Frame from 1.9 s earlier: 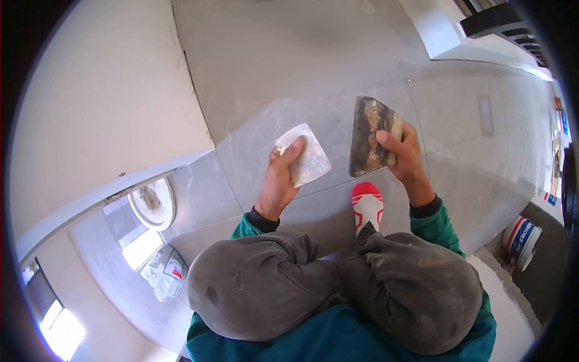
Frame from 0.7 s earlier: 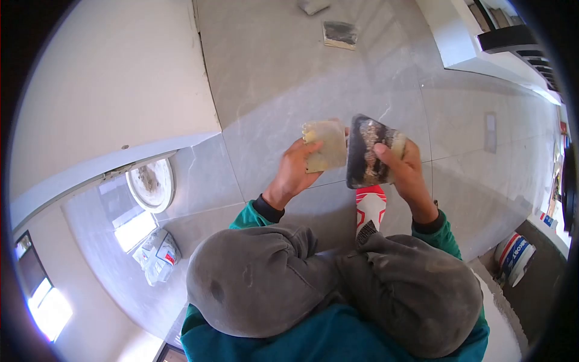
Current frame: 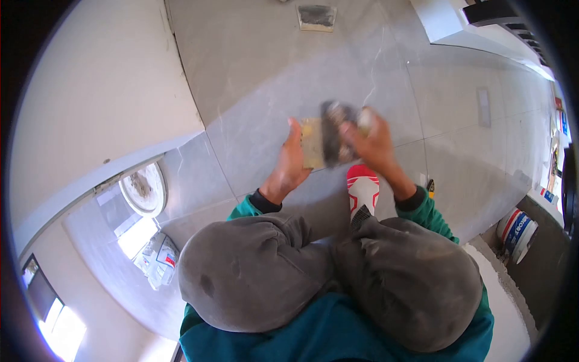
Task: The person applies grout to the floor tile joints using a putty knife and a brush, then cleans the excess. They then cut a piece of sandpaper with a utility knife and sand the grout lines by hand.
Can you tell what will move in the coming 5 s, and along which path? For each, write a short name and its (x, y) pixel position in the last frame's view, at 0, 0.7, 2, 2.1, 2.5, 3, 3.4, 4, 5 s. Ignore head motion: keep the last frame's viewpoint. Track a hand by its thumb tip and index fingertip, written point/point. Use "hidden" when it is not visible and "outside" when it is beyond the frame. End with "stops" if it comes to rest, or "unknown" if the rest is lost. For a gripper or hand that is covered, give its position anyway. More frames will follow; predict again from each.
yellowish notched plastic spreader: (313, 143) (309, 135) (288, 135) (286, 129) (282, 123) (280, 119) (283, 119) (285, 121) (286, 146)
large rusty metal scraper: (342, 132) (320, 171) (333, 146) (302, 162) (294, 154) (294, 148) (304, 123) (298, 136) (307, 134)
left hand: (290, 119)/(329, 121) (279, 120)/(322, 118) (251, 123)/(289, 107) (249, 123)/(286, 104) (245, 127)/(277, 100) (260, 118)/(277, 101) (270, 118)/(277, 100) (268, 121)/(278, 103) (255, 117)/(305, 114)
right hand: (338, 137)/(345, 134) (323, 168)/(323, 149) (334, 155)/(336, 140) (315, 178)/(308, 160) (308, 172)/(306, 150) (311, 167)/(310, 145) (314, 147)/(318, 130) (316, 144)/(317, 126) (312, 129)/(327, 119)

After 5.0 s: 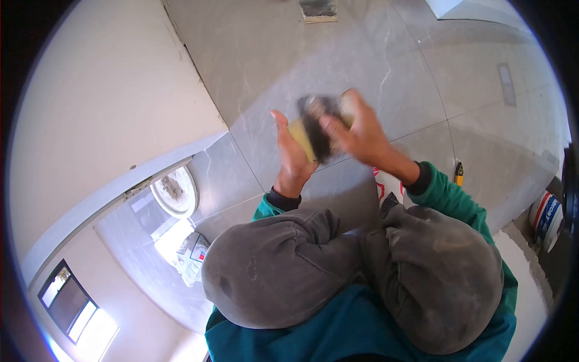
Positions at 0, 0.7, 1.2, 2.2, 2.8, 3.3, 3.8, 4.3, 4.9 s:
yellowish notched plastic spreader: (301, 138) (301, 133) (310, 109) (311, 128) (327, 132) (279, 155) (231, 196) stops
large rusty metal scraper: (323, 124) (335, 124) (308, 127) (329, 109) (354, 122) (352, 123) (369, 122) (389, 138) (411, 113)
dark rectangular scraper with pale grip: (318, 10) (318, 10) (318, 10) (318, 10) (318, 10) (318, 10) (318, 10) (318, 10) (299, 56)
left hand: (270, 113)/(320, 105) (260, 116)/(313, 104) (290, 106)/(302, 97) (273, 115)/(309, 104) (314, 117)/(311, 130) (274, 152)/(274, 151) (251, 134)/(230, 122) (321, 15)/(288, 11) (285, 58)/(286, 55)
right hand: (327, 119)/(341, 107) (334, 134)/(342, 120) (330, 143)/(316, 122) (338, 117)/(334, 102) (355, 114)/(361, 110) (354, 114)/(352, 112) (370, 114)/(370, 111) (392, 134)/(391, 128) (414, 117)/(411, 109)

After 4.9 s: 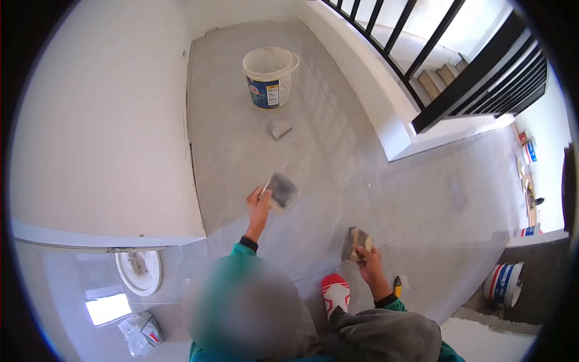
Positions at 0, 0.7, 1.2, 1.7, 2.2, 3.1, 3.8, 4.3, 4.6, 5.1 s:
large rusty metal scraper: (356, 245) (308, 245) (310, 243) (319, 249) (297, 247) (294, 244) (291, 247) (304, 237) (299, 243) (301, 242)
dark rectangular scraper with pale grip: (280, 192) (292, 251) (294, 255) (292, 245) (278, 236) (283, 244) (280, 244) (284, 251) (282, 252) (290, 260)
left hand: (271, 193)/(272, 191) (274, 229)/(309, 229) (274, 228)/(312, 230) (270, 230)/(301, 227) (274, 236)/(275, 232) (280, 240)/(295, 228) (284, 246)/(293, 233) (262, 236)/(291, 233) (257, 231)/(296, 231) (266, 235)/(303, 237)
right hand: (358, 248)/(357, 242) (314, 244)/(321, 238) (317, 241)/(321, 234) (319, 257)/(322, 249) (308, 260)/(306, 251) (298, 259)/(299, 250) (290, 264)/(294, 253) (313, 236)/(314, 227) (305, 235)/(312, 231) (304, 236)/(307, 231)

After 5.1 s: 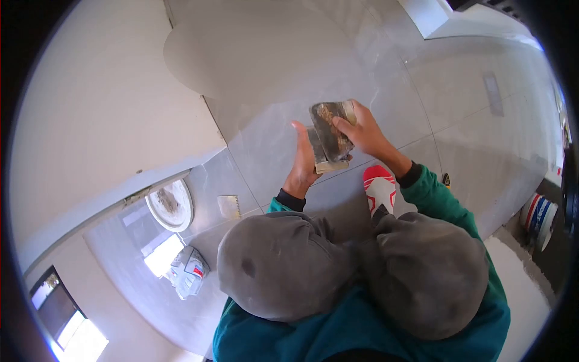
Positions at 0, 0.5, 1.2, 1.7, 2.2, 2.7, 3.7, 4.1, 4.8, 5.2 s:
large rusty metal scraper: (333, 128) (355, 121) (319, 130) (328, 124) (342, 125) (334, 128) (351, 127) (358, 131) (343, 120) (330, 146)
dark rectangular scraper with pale grip: (324, 152) (328, 139) (310, 133) (315, 139) (314, 138) (320, 146) (327, 139) (339, 138) (323, 148) (311, 158)
left hand: (289, 125)/(336, 122) (307, 123)/(327, 119) (292, 126)/(329, 113) (316, 125)/(321, 112) (293, 118)/(321, 112) (295, 119)/(336, 118) (300, 126)/(329, 128) (356, 169)/(343, 118) (295, 131)/(330, 126) (292, 129)/(327, 122)
right hand: (335, 119)/(339, 113) (356, 114)/(358, 110) (324, 158)/(324, 147) (338, 132)/(341, 125) (342, 121)/(346, 114) (326, 129)/(334, 123) (349, 124)/(354, 116) (351, 131)/(355, 128) (334, 128)/(344, 123) (335, 123)/(341, 120)

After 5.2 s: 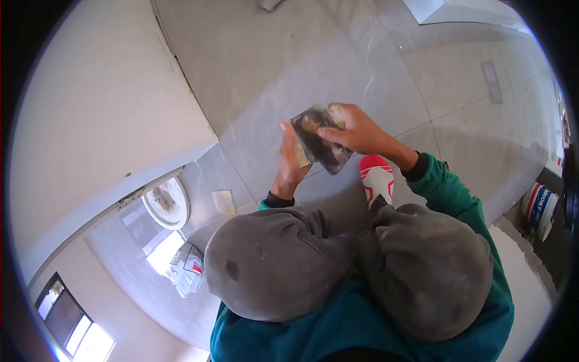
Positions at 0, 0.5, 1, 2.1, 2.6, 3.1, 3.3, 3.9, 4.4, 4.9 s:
large rusty metal scraper: (322, 137) (341, 118) (331, 126) (309, 130) (352, 95) (352, 129) (345, 142) (384, 93) (370, 113) (384, 118)
dark rectangular scraper with pale grip: (303, 149) (296, 129) (289, 119) (290, 117) (308, 128) (287, 139) stops
small rounded grout-crusted scraper: (269, 4) (269, 4) (269, 4) (269, 4) (269, 4) (269, 4) (269, 4) (311, 64) (328, 120) (332, 119)
left hand: (280, 121)/(317, 112) (279, 123)/(294, 103) (280, 121)/(286, 117) (280, 122)/(291, 119) (297, 122)/(304, 133) (276, 77)/(260, 58) (283, 22)/(270, 7) (308, 55)/(310, 57) (325, 110)/(314, 100) (313, 100)/(325, 113)
right hand: (326, 112)/(332, 109) (331, 129)/(337, 127) (329, 111)/(332, 109) (323, 147)/(319, 133) (352, 103)/(347, 90) (356, 126)/(363, 127) (348, 136)/(357, 135) (383, 100)/(380, 95) (368, 102)/(379, 90) (352, 97)/(341, 111)

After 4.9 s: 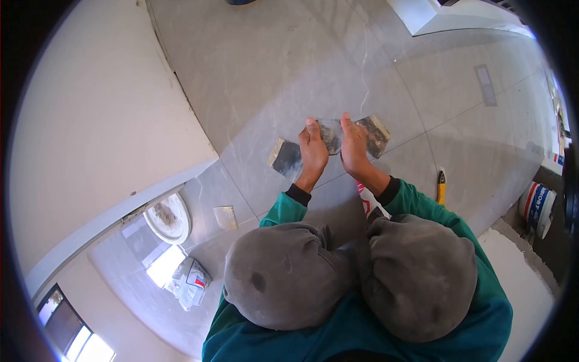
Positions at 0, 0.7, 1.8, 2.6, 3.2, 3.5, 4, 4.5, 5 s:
large rusty metal scraper: (375, 136) (375, 136) (375, 136) (379, 126) (351, 115) (346, 118) (337, 117) (318, 155) (324, 144)
small rounded grout-crusted scraper: (328, 136) (341, 142) (342, 146) (318, 127) (324, 143) (325, 135) (318, 131) (313, 128) (312, 129)
left hand: (310, 119)/(321, 131) (340, 133)/(338, 133) (342, 134)/(337, 142) (318, 129)/(312, 115) (306, 123)/(329, 124) (317, 128)/(334, 122) (304, 125)/(324, 120) (328, 150)/(315, 115) (314, 140)/(313, 116)
right hand: (347, 115)/(337, 128) (344, 117)/(346, 124) (343, 121)/(341, 132) (381, 130)/(385, 122) (351, 120)/(353, 121) (344, 131)/(347, 132) (336, 131)/(340, 130) (340, 166)/(330, 147) (343, 155)/(339, 135)

